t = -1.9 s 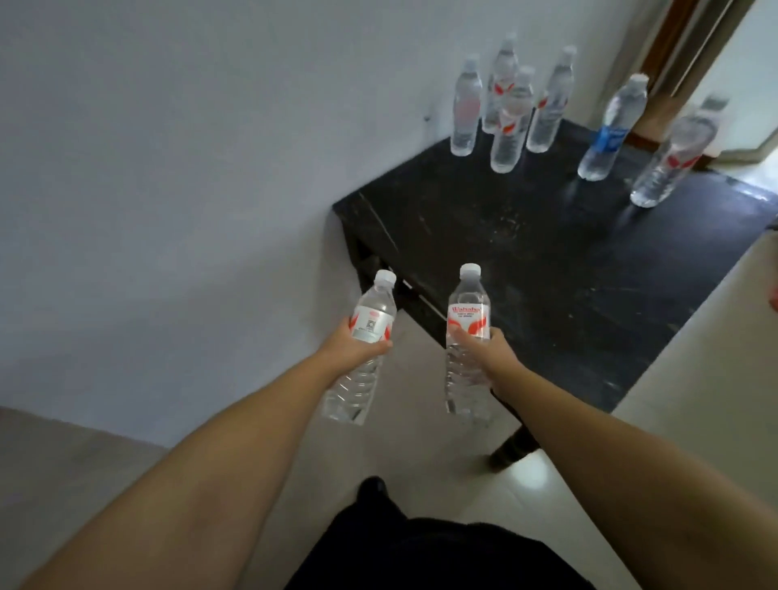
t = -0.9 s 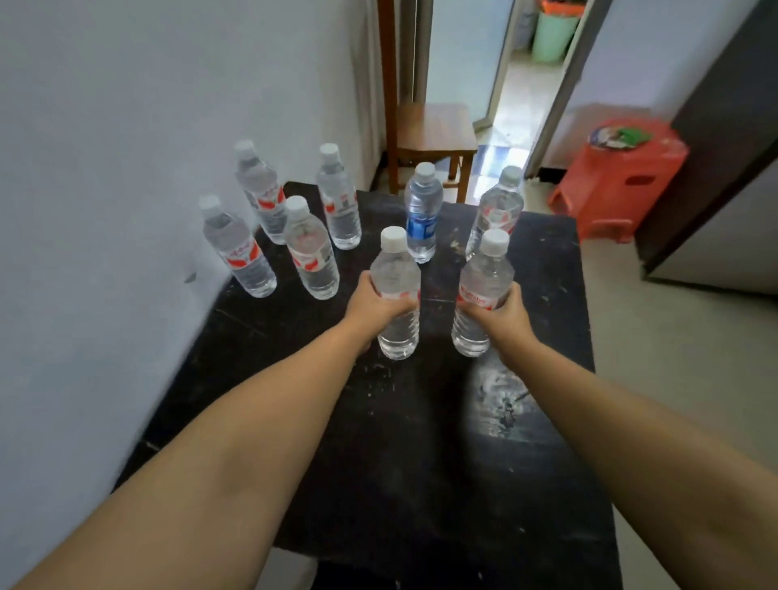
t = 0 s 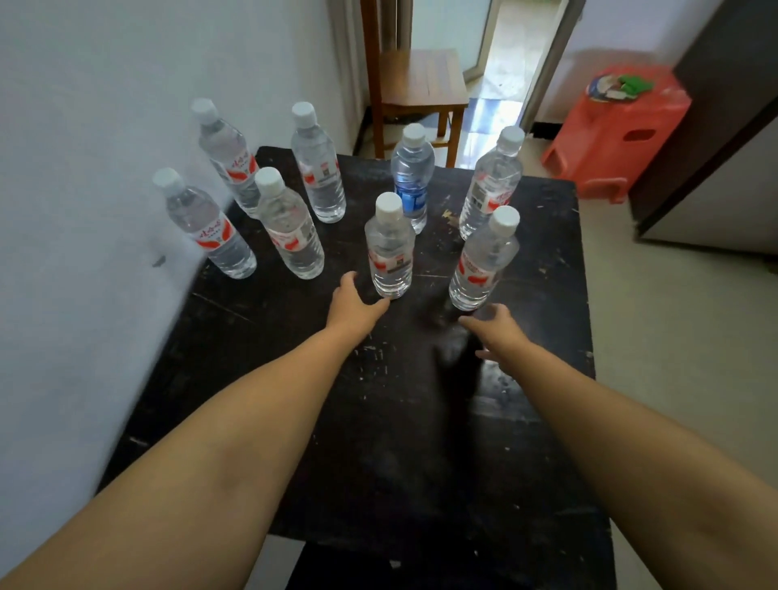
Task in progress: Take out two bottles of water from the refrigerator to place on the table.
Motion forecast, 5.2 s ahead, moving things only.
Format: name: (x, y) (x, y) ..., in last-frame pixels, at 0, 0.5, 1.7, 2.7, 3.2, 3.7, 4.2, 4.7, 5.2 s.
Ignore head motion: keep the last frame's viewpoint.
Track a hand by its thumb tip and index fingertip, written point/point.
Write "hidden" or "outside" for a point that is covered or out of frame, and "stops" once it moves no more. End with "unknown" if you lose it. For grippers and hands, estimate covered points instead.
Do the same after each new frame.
left hand: (390, 300)/(356, 273) (303, 433)/(300, 426) outside outside outside outside outside outside outside
right hand: (458, 319)/(481, 309) (368, 437)/(370, 431) outside outside outside outside outside outside outside

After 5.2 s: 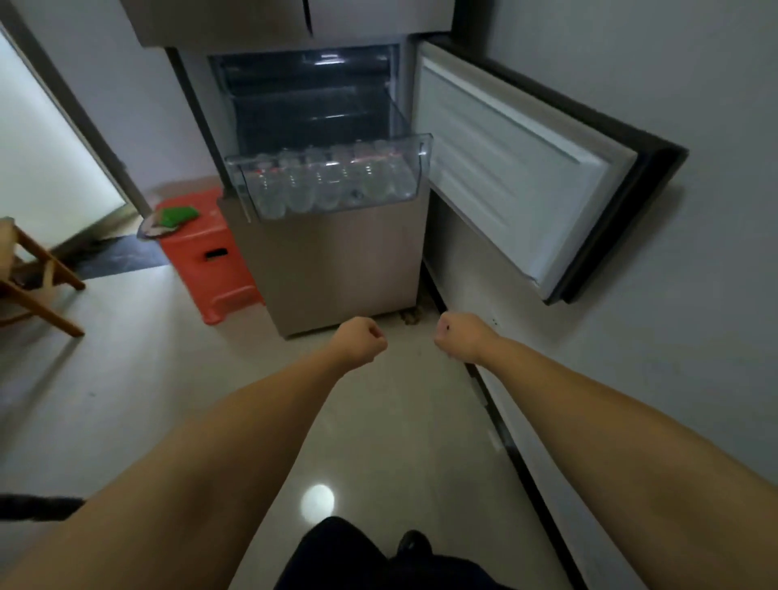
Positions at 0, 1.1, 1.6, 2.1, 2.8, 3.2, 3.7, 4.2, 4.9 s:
clear water bottle with red-white label: (368, 174) (368, 174) (371, 185) (372, 184) (341, 149) (351, 153) (401, 157) (449, 275) (476, 556)
clear water bottle with red-white label: (395, 170) (395, 170) (394, 177) (397, 175) (377, 148) (390, 145) (437, 170) (469, 304) outside
left hand: (382, 340)/(381, 344) (357, 135)/(360, 142) (382, 152)/(365, 166) (375, 148)/(356, 146) (335, 114)/(342, 118) (351, 103)/(359, 116) (407, 110)/(415, 129) (468, 244)/(481, 259) outside/(529, 588)
right hand: (445, 336)/(448, 347) (386, 129)/(393, 130) (381, 166)/(386, 165) (378, 155)/(382, 157) (363, 99)/(361, 125) (373, 91)/(371, 117) (429, 109)/(421, 132) (466, 240)/(476, 259) outside

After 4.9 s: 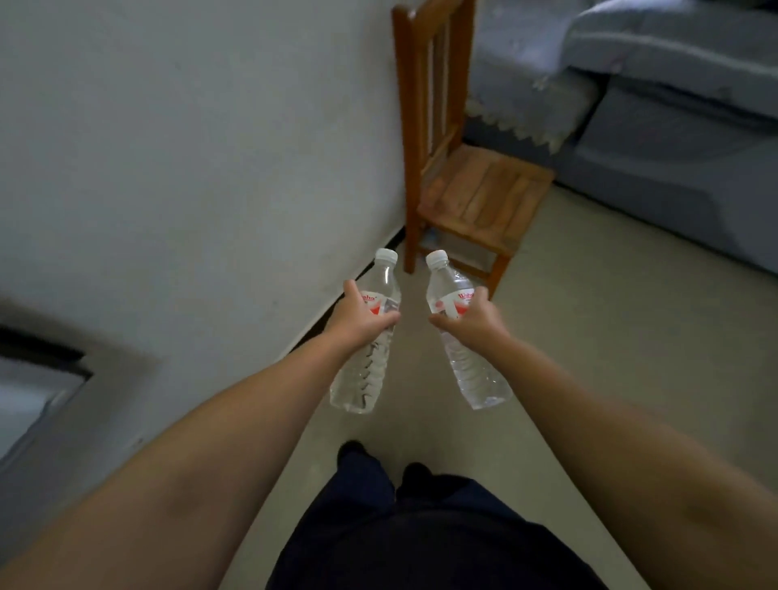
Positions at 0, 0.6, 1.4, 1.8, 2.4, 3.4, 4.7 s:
clear water bottle with red-white label: (368, 332) (485, 244) (736, 220) outside outside outside hidden
clear water bottle with red-white label: (464, 331) (578, 305) outside outside outside outside hidden
left hand: (400, 311)/(363, 290) (515, 249)/(503, 225) (755, 244)/(758, 219) outside outside outside unknown
right hand: (430, 313)/(465, 298) (558, 275)/(596, 285) outside outside outside outside unknown

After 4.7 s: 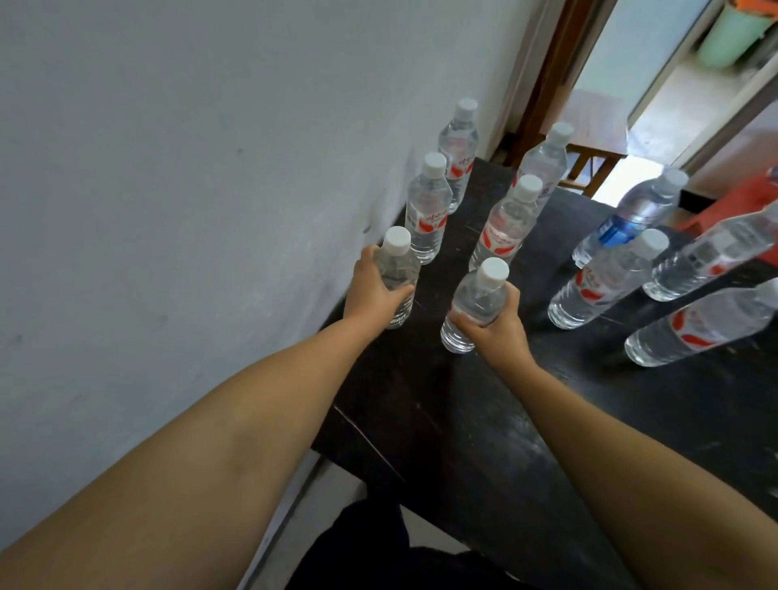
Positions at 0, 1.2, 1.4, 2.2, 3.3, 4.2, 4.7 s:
clear water bottle with red-white label: (396, 277) (411, 320) (411, 320) hidden hidden hidden hidden
clear water bottle with red-white label: (475, 307) (494, 337) (494, 337) hidden hidden hidden hidden
left hand: (414, 286)/(384, 252) outside outside outside outside outside outside
right hand: (450, 314)/(492, 278) (489, 552)/(492, 545) outside outside unknown

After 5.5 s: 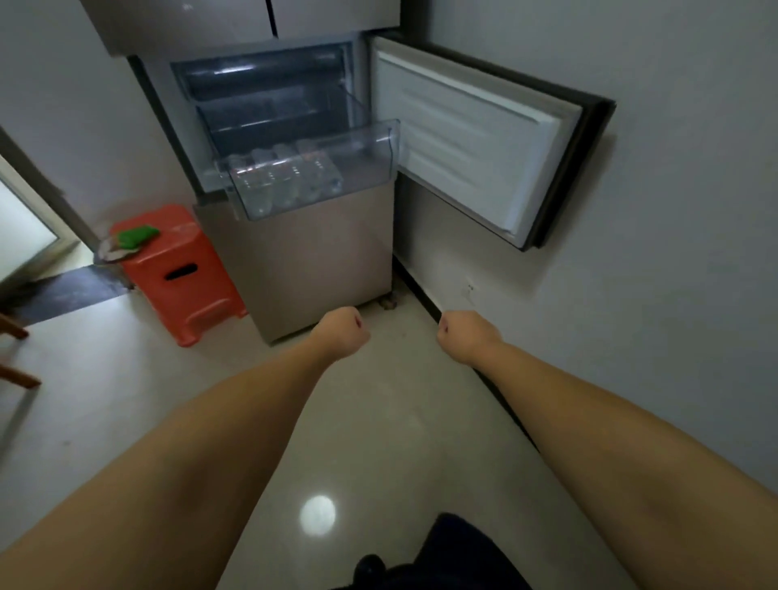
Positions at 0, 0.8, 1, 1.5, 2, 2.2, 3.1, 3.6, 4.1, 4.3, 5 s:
clear water bottle with red-white label: (292, 176) (292, 176) (292, 176) (297, 172) (303, 178) (302, 178) (313, 117) (337, 104) (410, 197) (434, 243) (565, 349)
clear water bottle with red-white label: (319, 170) (319, 170) (319, 170) (320, 165) (341, 163) (339, 161) (354, 102) (383, 116) (464, 215) (486, 279) (591, 419)
left hand: (362, 328)/(361, 333) (317, 130)/(319, 140) (298, 123)/(299, 131) (298, 151)/(291, 159) (315, 173)/(283, 154) (314, 173)/(282, 154) (307, 87)/(323, 104) (342, 75)/(359, 99) (425, 178)/(425, 191) (457, 231)/(455, 240) (598, 349)/(591, 343)
right hand: (445, 326)/(445, 331) (348, 115)/(346, 125) (326, 108)/(326, 113) (306, 163)/(318, 164) (328, 157)/(344, 148) (328, 161)/(344, 138) (349, 81)/(342, 97) (380, 86)/(369, 106) (452, 189)/(477, 202) (478, 247)/(504, 265) (601, 384)/(621, 423)

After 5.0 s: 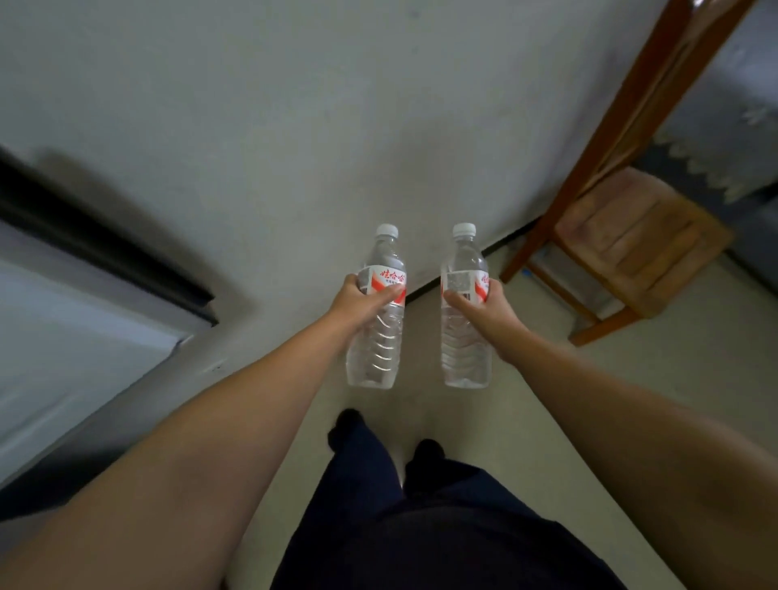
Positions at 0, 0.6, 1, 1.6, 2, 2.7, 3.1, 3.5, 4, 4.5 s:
clear water bottle with red-white label: (378, 308) (484, 230) (586, 276) outside outside outside outside outside hidden hidden
clear water bottle with red-white label: (466, 307) (558, 283) (642, 356) outside outside outside outside outside outside hidden
left hand: (401, 283)/(378, 281) (525, 219)/(505, 208) (639, 277)/(623, 258) outside outside outside outside outside unknown
right hand: (444, 293)/(470, 281) (554, 248)/(585, 264) (655, 313)/(680, 343) outside outside outside outside outside unknown

